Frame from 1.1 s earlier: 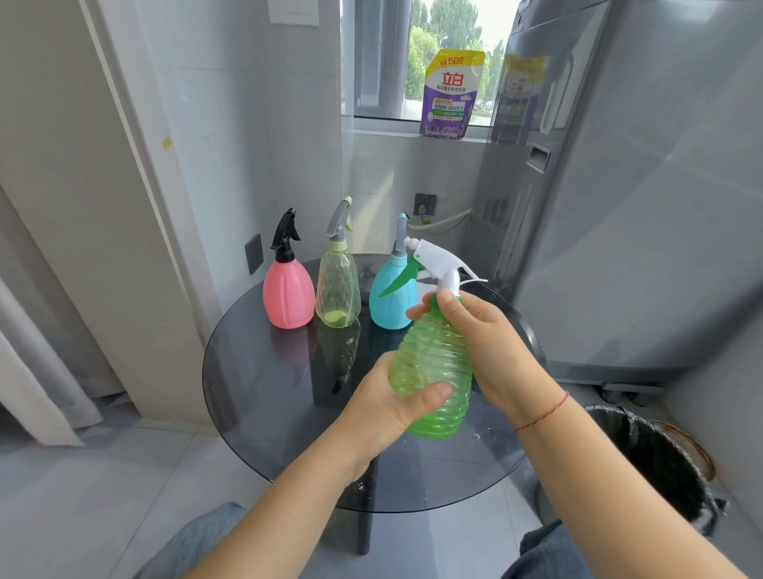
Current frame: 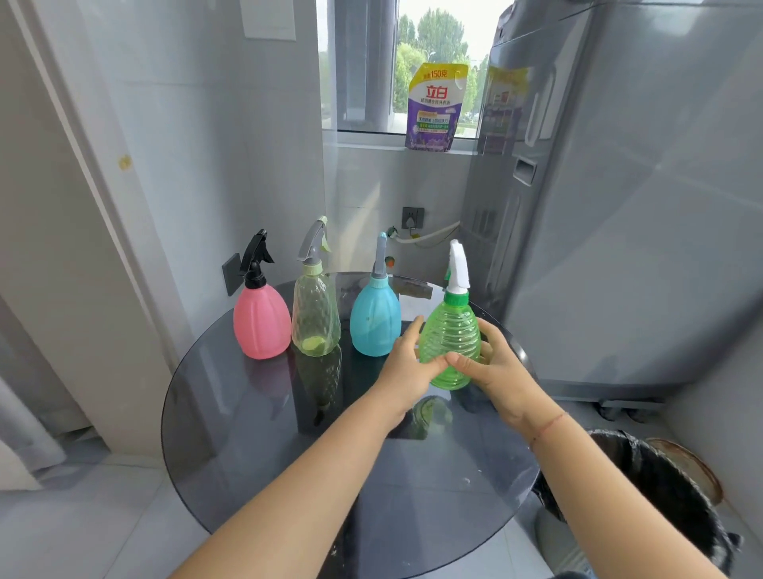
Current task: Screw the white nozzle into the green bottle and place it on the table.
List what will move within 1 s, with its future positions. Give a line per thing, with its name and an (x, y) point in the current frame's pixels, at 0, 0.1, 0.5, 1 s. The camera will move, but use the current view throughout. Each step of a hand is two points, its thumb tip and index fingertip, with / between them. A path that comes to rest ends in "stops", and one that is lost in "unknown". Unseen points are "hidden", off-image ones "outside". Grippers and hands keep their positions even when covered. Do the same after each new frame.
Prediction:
green ribbed spray bottle with white nozzle: (451, 331) (448, 322) (443, 312) (439, 313)
right hand: (447, 357)/(458, 320) (441, 348)/(454, 315) (438, 340)/(451, 314) (430, 340)/(447, 314)

